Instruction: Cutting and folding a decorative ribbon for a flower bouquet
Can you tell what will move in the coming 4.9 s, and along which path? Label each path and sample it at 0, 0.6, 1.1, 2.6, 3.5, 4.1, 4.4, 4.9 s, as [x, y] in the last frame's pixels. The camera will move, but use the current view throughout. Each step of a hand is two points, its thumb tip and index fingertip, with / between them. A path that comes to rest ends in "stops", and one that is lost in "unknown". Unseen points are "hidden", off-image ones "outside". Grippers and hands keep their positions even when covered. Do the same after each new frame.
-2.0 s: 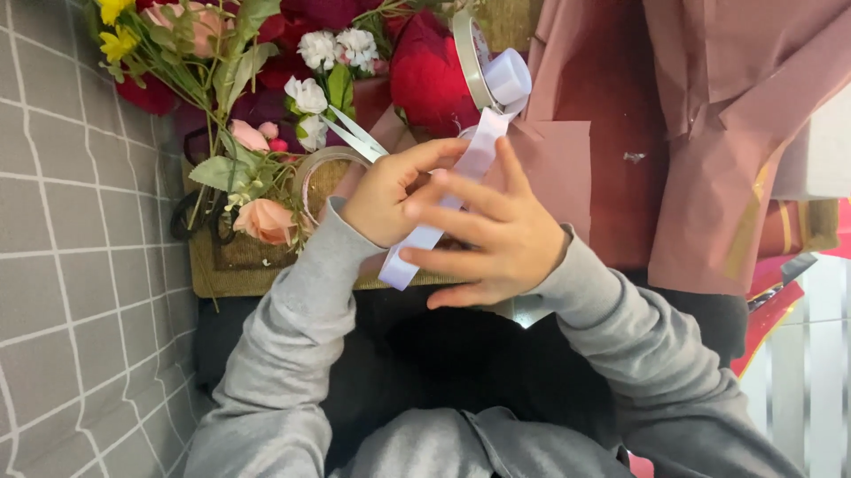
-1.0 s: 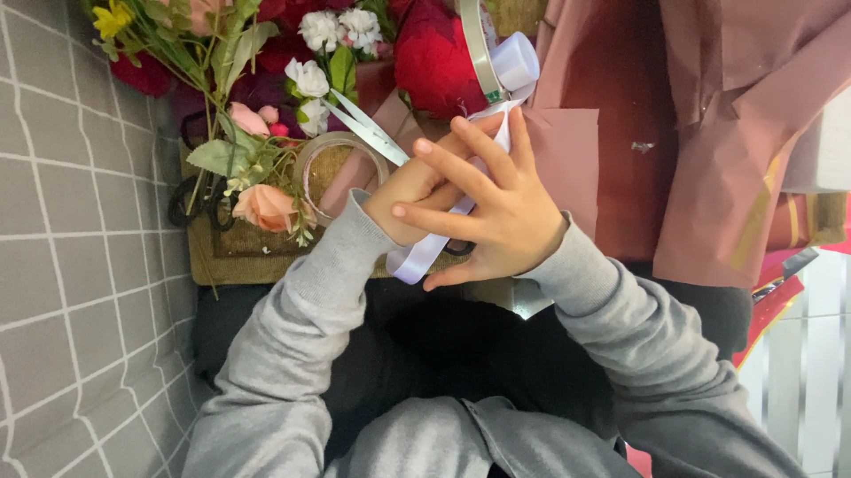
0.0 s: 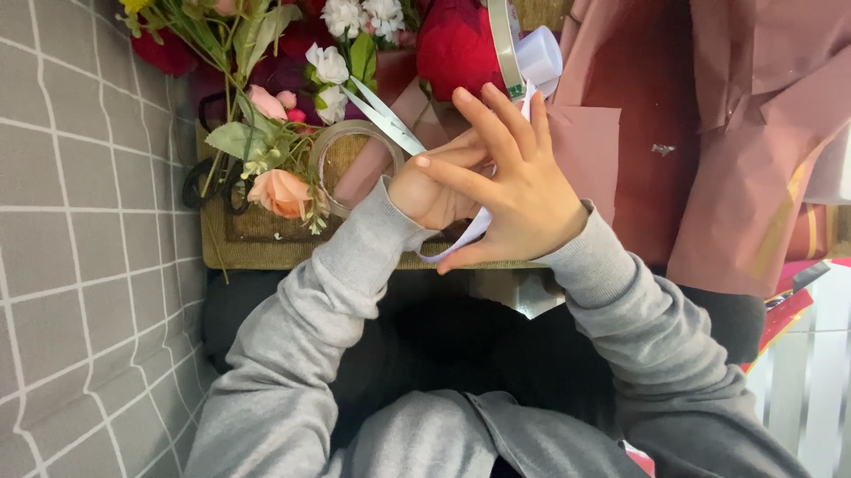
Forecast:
pale lavender satin ribbon: [476, 228] [512, 122] [514, 162] [508, 121] [508, 118] [449, 112] [529, 124] [595, 117]
left hand: [478, 140]/[521, 123] [425, 82]/[509, 96] [491, 176]/[507, 171] [421, 139]/[520, 142] [417, 120]/[517, 137] [455, 152]/[474, 86] [466, 148]/[495, 100] [484, 174]/[493, 164]
right hand: [431, 270]/[422, 161] [439, 231]/[470, 225] [524, 154]/[587, 164] [415, 249]/[403, 218] [419, 193]/[401, 197] [442, 238]/[428, 204] [506, 168]/[497, 150] [731, 74]/[718, 61]

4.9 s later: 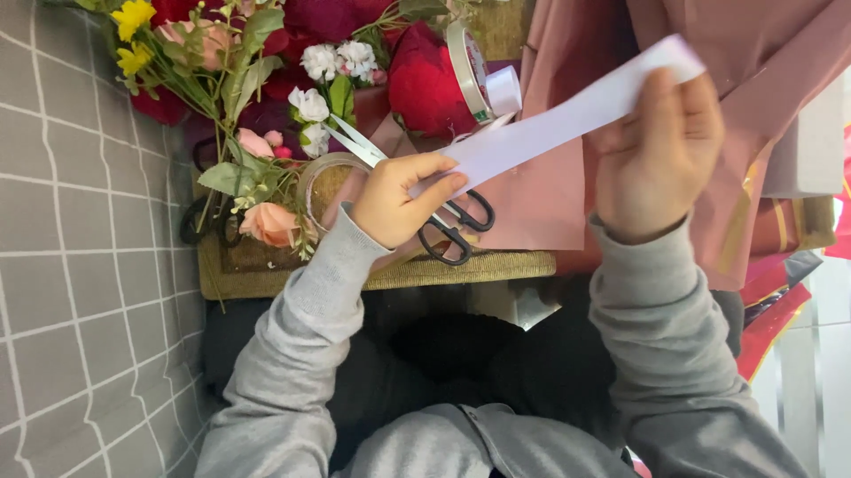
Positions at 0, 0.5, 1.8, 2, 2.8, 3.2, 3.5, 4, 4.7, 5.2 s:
pale lavender satin ribbon: [552, 126] [540, 129] [553, 155] [518, 140] [498, 140] [539, 140] [534, 134] [538, 117] [534, 68] [517, 118]
left hand: [457, 186]/[466, 176] [457, 191]/[460, 181] [458, 182]/[458, 192] [440, 178]/[442, 176] [434, 162]/[437, 178] [452, 176]/[453, 187] [441, 179]/[442, 179] [394, 149]/[398, 145] [353, 131]/[362, 135] [465, 184]/[471, 198]
right hand: [665, 79]/[653, 69] [491, 158]/[474, 150] [480, 145]/[478, 189] [559, 100]/[536, 117] [520, 111]/[521, 157] [499, 135]/[494, 166] [592, 90]/[573, 110] [667, 65]/[636, 102] [769, 55]/[687, 95] [473, 182]/[471, 226]

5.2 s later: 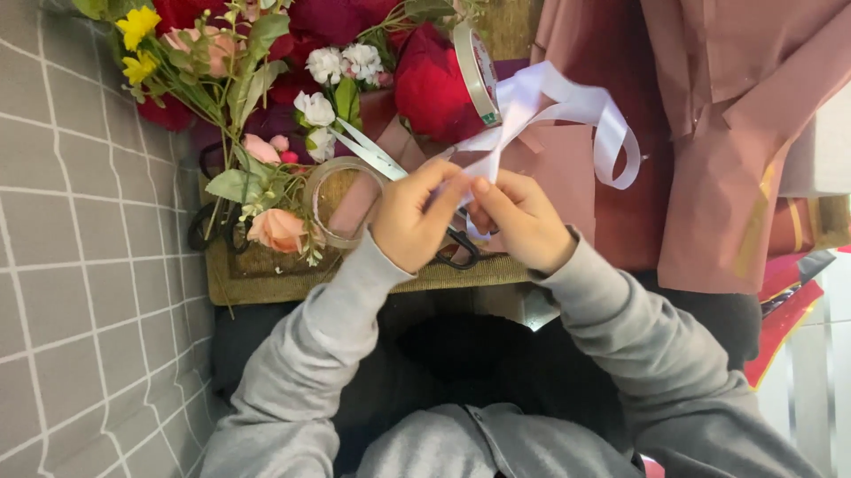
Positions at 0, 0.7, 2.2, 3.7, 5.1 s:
pale lavender satin ribbon: [519, 113] [551, 152] [478, 104] [485, 107] [478, 121]
black-handled scissors with silver blades: [403, 177] [403, 177] [507, 207] [455, 208] [446, 190]
left hand: [466, 179]/[472, 194] [472, 209]/[460, 215] [377, 114]/[374, 99] [410, 133]/[351, 131] [415, 154]/[410, 166]
right hand: [474, 178]/[473, 222] [635, 88]/[617, 105] [591, 238]/[580, 210] [495, 236]/[473, 215] [493, 231]/[476, 200]

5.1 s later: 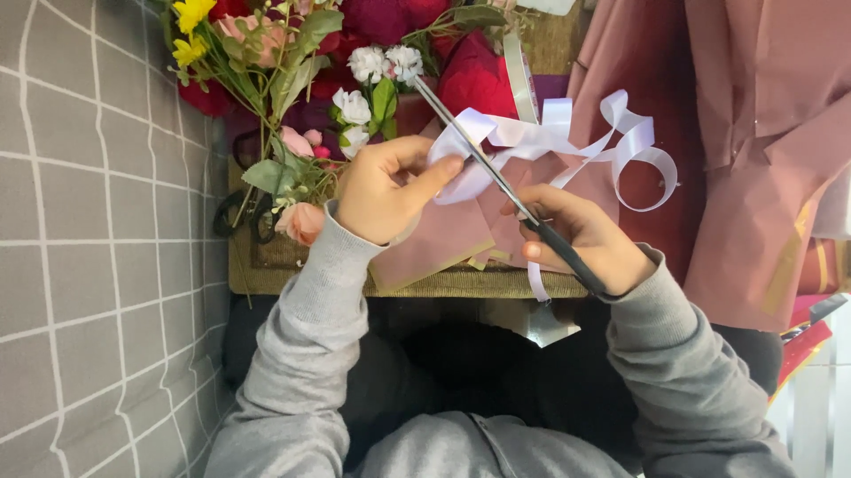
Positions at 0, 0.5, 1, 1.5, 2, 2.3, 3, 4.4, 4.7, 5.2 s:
pale lavender satin ribbon: [519, 135] [515, 136] [510, 134] [512, 135] [514, 141] [514, 142] [512, 143] [507, 136] [509, 139] [494, 149]
black-handled scissors with silver blades: [520, 207] [513, 213] [507, 213] [512, 216] [512, 222] [511, 224] [508, 225] [512, 210] [511, 201] [490, 215]
left hand: [453, 163]/[446, 174] [460, 161]/[455, 185] [457, 159]/[456, 176] [458, 166]/[459, 181] [457, 174]/[454, 190] [454, 177]/[449, 197] [451, 181]/[450, 194] [444, 148]/[410, 108] [477, 198]/[481, 225] [446, 157]/[455, 201]
right hand: [523, 245]/[506, 213] [522, 254]/[493, 216] [507, 259]/[486, 212] [518, 264]/[492, 215] [515, 267]/[486, 221] [524, 277]/[492, 219] [517, 279]/[492, 227] [505, 252]/[500, 210] [501, 246]/[497, 201] [493, 269]/[476, 225]

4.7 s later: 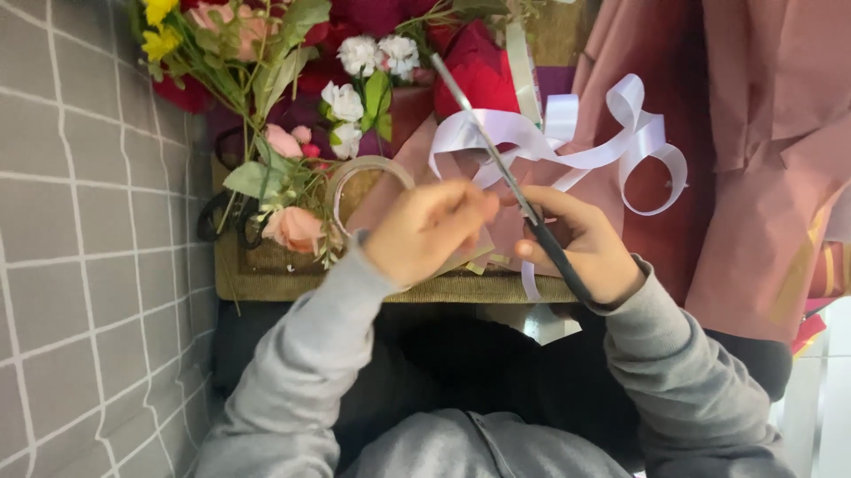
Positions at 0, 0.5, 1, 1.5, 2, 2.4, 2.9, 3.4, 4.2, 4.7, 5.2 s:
pale lavender satin ribbon: [521, 135] [509, 151] [523, 157] [528, 166] [529, 170] [531, 167] [525, 160] stops
black-handled scissors with silver blades: [521, 202] [499, 219] [497, 213] [499, 216] [498, 213] [498, 212] [487, 215] stops
left hand: [488, 203]/[490, 230] [456, 159]/[463, 205] [486, 171]/[490, 209] [483, 176]/[488, 221] [481, 169]/[489, 215] [482, 173]/[495, 211] [459, 158]/[471, 198] [462, 158]/[478, 192] [472, 158]/[482, 192] [463, 155]/[477, 201] [465, 159]/[479, 199]
right hand: [509, 251]/[505, 201] [502, 278]/[483, 228] [494, 274]/[468, 222] [495, 286]/[473, 237] [492, 277]/[473, 248] [492, 281]/[474, 224] [483, 284]/[470, 229] [481, 279]/[471, 232] [482, 276]/[470, 223] [485, 267]/[474, 226] [480, 266]/[474, 228]

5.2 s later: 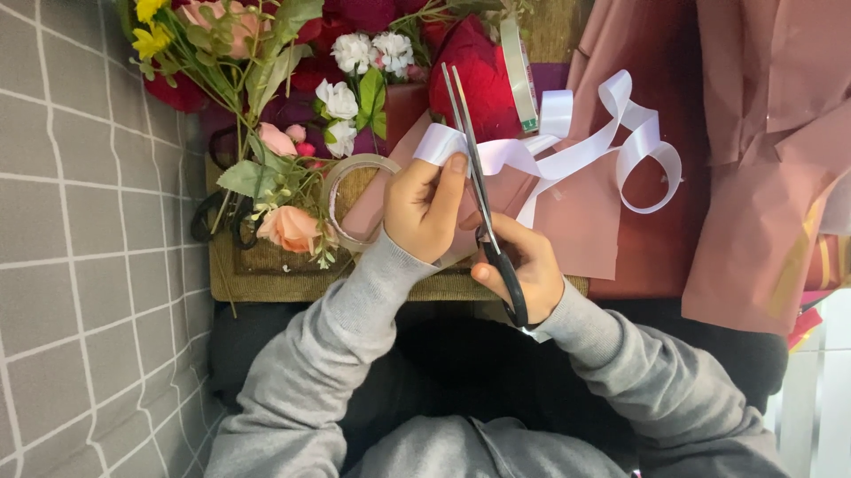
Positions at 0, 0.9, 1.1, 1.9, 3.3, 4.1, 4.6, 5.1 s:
left hand: [454, 159]/[469, 199] [476, 163]/[485, 205] [475, 166]/[484, 204] [472, 156]/[485, 177] [467, 161]/[467, 168] [469, 164]/[477, 170] [444, 152]/[453, 153] [451, 155]/[455, 153]
right hand: [471, 266]/[466, 228] [482, 270]/[470, 250] [480, 271]/[471, 246] [487, 270]/[467, 211] [473, 272]/[464, 233] [475, 276]/[467, 249] [465, 283]/[463, 239] [463, 273]/[464, 238]

